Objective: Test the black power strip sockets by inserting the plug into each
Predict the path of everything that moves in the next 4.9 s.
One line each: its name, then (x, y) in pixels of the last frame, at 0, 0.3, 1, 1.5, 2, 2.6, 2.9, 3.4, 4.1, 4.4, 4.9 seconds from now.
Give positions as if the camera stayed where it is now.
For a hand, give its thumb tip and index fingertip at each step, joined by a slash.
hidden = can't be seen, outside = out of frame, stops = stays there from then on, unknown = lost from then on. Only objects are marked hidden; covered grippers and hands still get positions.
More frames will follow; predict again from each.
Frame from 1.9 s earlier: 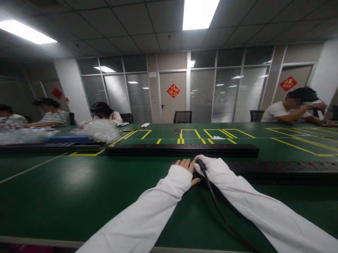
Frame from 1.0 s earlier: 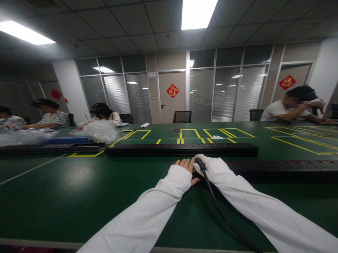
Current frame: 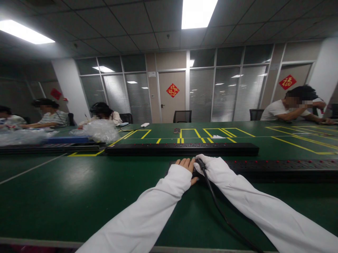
black plug with cord: (201, 164) (202, 164) (202, 164) (202, 164) (201, 164) (210, 153) (215, 156) (213, 161) (213, 163) (212, 164) (205, 164)
right hand: (196, 164)/(196, 158) (197, 164)/(195, 156) (197, 163)/(196, 157) (196, 163)/(195, 156) (197, 163)/(196, 159) (202, 151)/(203, 146) (209, 155)/(209, 151) (207, 161)/(207, 157) (207, 162)/(209, 158) (205, 164)/(206, 155) (204, 165)/(200, 150)

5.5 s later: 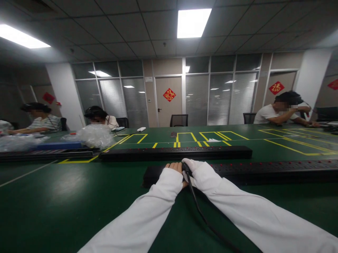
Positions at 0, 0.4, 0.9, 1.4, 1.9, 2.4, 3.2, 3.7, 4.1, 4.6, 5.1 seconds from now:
black plug with cord: (186, 169) (186, 169) (186, 169) (186, 170) (186, 170) (186, 169) (185, 168) (187, 166) (187, 166) (191, 164) (200, 161)
right hand: (186, 174)/(182, 161) (186, 174)/(183, 160) (187, 175)/(183, 160) (188, 174)/(183, 160) (188, 174)/(183, 160) (187, 174)/(184, 160) (181, 169)/(183, 164) (182, 168)/(183, 164) (182, 167)/(183, 164) (184, 165)/(184, 160) (193, 162)/(194, 161)

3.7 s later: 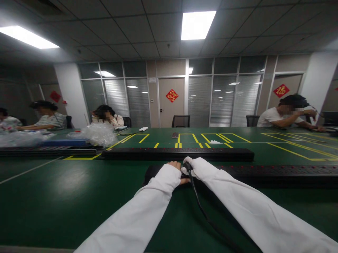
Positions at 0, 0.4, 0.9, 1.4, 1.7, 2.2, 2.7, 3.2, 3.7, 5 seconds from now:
black plug with cord: (187, 167) (188, 166) (192, 165) (201, 162) (198, 165) (197, 169) (197, 170) (197, 169) (197, 170) (185, 170)
long black power strip: (244, 175) (244, 175) (243, 176) (243, 174) (243, 174) (242, 175) (243, 175) (242, 175) (244, 175) (235, 176)
left hand: (190, 181)/(179, 168) (190, 181)/(181, 166) (189, 180)/(181, 166) (191, 180)/(181, 166) (190, 180)/(181, 166) (190, 180)/(187, 161) (192, 180)/(191, 165) (192, 181)/(191, 165) (192, 182)/(191, 165) (186, 179)/(181, 165)
right hand: (182, 169)/(184, 164) (182, 167)/(184, 164) (185, 165)/(185, 160) (193, 162)/(194, 161) (192, 166)/(194, 163) (196, 172)/(193, 163) (203, 171)/(196, 161) (200, 169)/(196, 162) (199, 169)/(196, 162) (189, 176)/(184, 161)

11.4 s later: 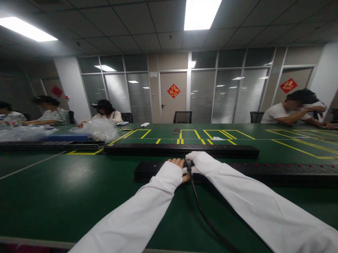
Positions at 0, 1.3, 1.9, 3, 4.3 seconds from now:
black plug with cord: (189, 164) (189, 164) (189, 163) (200, 162) (200, 169)
long black power strip: (240, 173) (240, 173) (240, 173) (240, 173) (233, 162)
right hand: (183, 172)/(190, 164) (184, 171)/(186, 162) (184, 169)/(186, 161) (194, 166)/(197, 160) (198, 174)/(195, 158)

